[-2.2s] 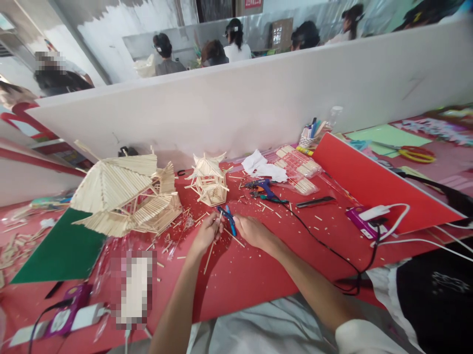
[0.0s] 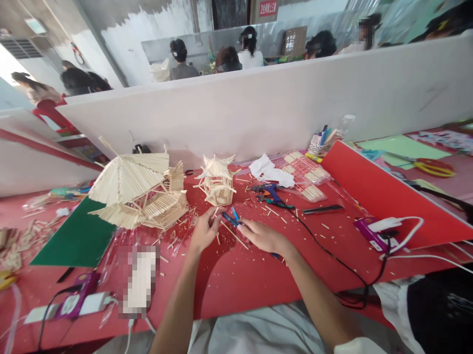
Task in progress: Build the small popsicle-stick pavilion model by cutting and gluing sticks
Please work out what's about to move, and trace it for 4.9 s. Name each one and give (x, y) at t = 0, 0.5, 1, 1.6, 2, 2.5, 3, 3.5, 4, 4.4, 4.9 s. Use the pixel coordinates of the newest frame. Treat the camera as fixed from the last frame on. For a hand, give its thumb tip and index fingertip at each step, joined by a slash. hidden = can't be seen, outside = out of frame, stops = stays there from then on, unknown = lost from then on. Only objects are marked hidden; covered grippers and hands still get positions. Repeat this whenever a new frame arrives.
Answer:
dark blue cutting pliers: (237, 225) (238, 225) (238, 226) (239, 226) (239, 225) (237, 226) (238, 224) (242, 223) (239, 218) (240, 219) (266, 220)
thin wooden stick: (215, 213) (218, 212) (221, 214) (223, 213) (221, 214) (223, 214) (224, 214) (204, 211) (210, 231) (220, 230) (221, 214)
left hand: (221, 216)/(225, 211) (222, 217)/(225, 211) (223, 217)/(227, 210) (225, 216)/(230, 212) (227, 218)/(227, 213) (224, 221)/(226, 215) (221, 220)/(224, 211) (206, 215)/(205, 214) (216, 214)/(220, 211) (219, 215)/(217, 213) (214, 209)/(210, 212)
right hand: (239, 226)/(236, 231) (237, 228)/(235, 230) (238, 226)/(235, 227) (240, 228)/(237, 231) (239, 227)/(235, 229) (238, 230)/(238, 232) (239, 229)/(238, 231) (243, 223)/(242, 230) (238, 214)/(239, 224) (239, 217)/(239, 227) (267, 215)/(247, 221)

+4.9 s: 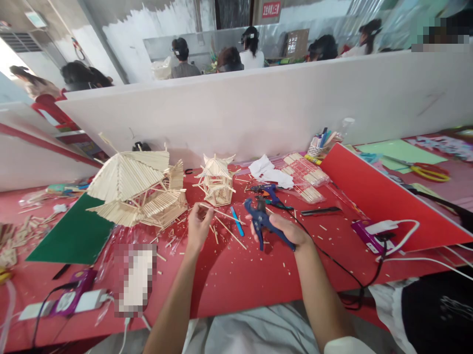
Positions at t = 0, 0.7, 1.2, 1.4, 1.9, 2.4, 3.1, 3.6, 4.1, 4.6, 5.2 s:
dark blue cutting pliers: (265, 220) (239, 221) stops
right hand: (266, 215)/(246, 221) (237, 221)/(236, 229) (239, 219)/(237, 227) (240, 219)/(238, 227) (239, 219)/(240, 229) (239, 219)/(241, 229) (239, 218)/(239, 228) (239, 218)/(238, 228) stops

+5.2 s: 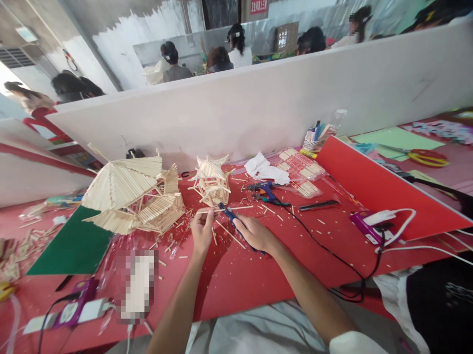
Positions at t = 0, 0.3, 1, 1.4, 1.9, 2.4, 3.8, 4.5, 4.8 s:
dark blue cutting pliers: (234, 219) (233, 220) (235, 221) (232, 222) (229, 222) (229, 221) (260, 237) stops
thin wooden stick: (219, 209) (218, 210) (215, 212) (218, 211) (219, 213) (216, 212) (216, 198) stops
left hand: (212, 211)/(213, 211) (212, 211)/(213, 212) (212, 212)/(214, 212) (213, 213)/(214, 213) (213, 212)/(214, 213) (214, 212)/(214, 213) (217, 196)/(221, 197) stops
right hand: (233, 220)/(232, 228) (234, 219)/(231, 228) (232, 219)/(231, 229) (233, 220)/(230, 229) (232, 222)/(229, 227) (233, 219)/(229, 230) (223, 215)/(218, 219) (229, 190)/(226, 188) (229, 194)/(226, 191)

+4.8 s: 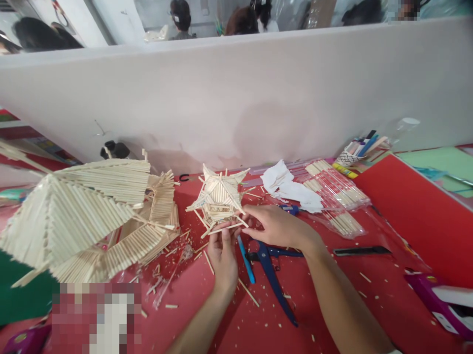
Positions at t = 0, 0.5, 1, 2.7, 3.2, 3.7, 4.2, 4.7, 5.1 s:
dark blue cutting pliers: (268, 265) (268, 265) (268, 265) (268, 265) (264, 251) (258, 251) (243, 258) (243, 262) (242, 262)
thin wooden stick: (225, 227) (224, 228) (225, 227) (225, 244) (217, 270) (212, 275) (209, 271) stops
left hand: (224, 229)/(227, 226) (225, 228)/(229, 227) (225, 228)/(232, 223) (224, 244)/(232, 243) (226, 278)/(228, 288) (216, 279)/(217, 287) (214, 273)/(222, 268) (212, 271)/(221, 262) (209, 273)/(219, 261)
right hand: (246, 230)/(241, 224) (242, 225)/(236, 221) (242, 225)/(237, 221) (278, 238)/(278, 235) (264, 280)/(270, 247) (263, 284)/(255, 276) (245, 287)/(243, 285) (244, 288)/(242, 285) (244, 288)/(238, 279)

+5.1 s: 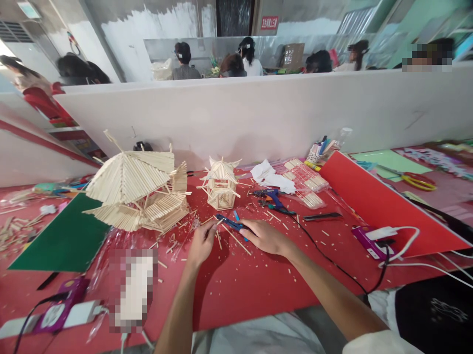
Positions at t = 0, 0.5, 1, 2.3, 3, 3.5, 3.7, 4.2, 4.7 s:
dark blue cutting pliers: (239, 227) (238, 226) (237, 226) (246, 221) (254, 216) (259, 216) stops
thin wooden stick: (215, 225) (216, 224) (215, 224) (214, 222) (218, 223) (220, 221) (222, 218) (225, 205) (226, 202)
left hand: (216, 225)/(222, 222) (216, 224)/(222, 222) (216, 224)/(223, 222) (216, 223)/(218, 226) (223, 224)/(218, 217) (215, 217)/(206, 215) (216, 217)/(207, 216) (220, 206)/(213, 208) (219, 204)/(214, 206)
right hand: (240, 230)/(236, 230) (240, 229)/(233, 229) (238, 230)/(234, 230) (245, 223)/(250, 223) (253, 221)/(260, 210) (234, 232)/(231, 233) (234, 224)/(234, 222) (235, 202)/(236, 204) (236, 199)/(239, 203)

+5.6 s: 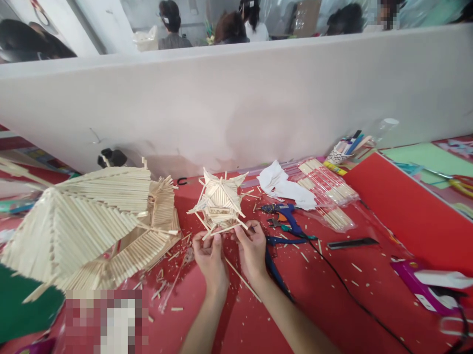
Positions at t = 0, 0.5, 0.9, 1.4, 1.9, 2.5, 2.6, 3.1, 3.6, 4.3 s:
thin wooden stick: (225, 230) (224, 229) (225, 230) (225, 230) (225, 229) (225, 229) (225, 229) (225, 229) (224, 232) (225, 244)
left hand: (216, 234)/(206, 235) (217, 233)/(207, 235) (217, 233)/(208, 234) (218, 233)/(208, 234) (218, 232)/(214, 231) (218, 233)/(216, 232) (218, 233)/(216, 232) (216, 233)/(215, 233) (209, 237)/(202, 234) (215, 244)/(209, 242)
right hand: (236, 226)/(247, 229) (237, 226)/(247, 229) (237, 226)/(246, 228) (237, 226)/(244, 226) (236, 227)/(245, 227) (236, 226)/(244, 227) (236, 225)/(244, 226) (236, 226)/(244, 227) (237, 228)/(245, 225) (233, 250)/(241, 237)

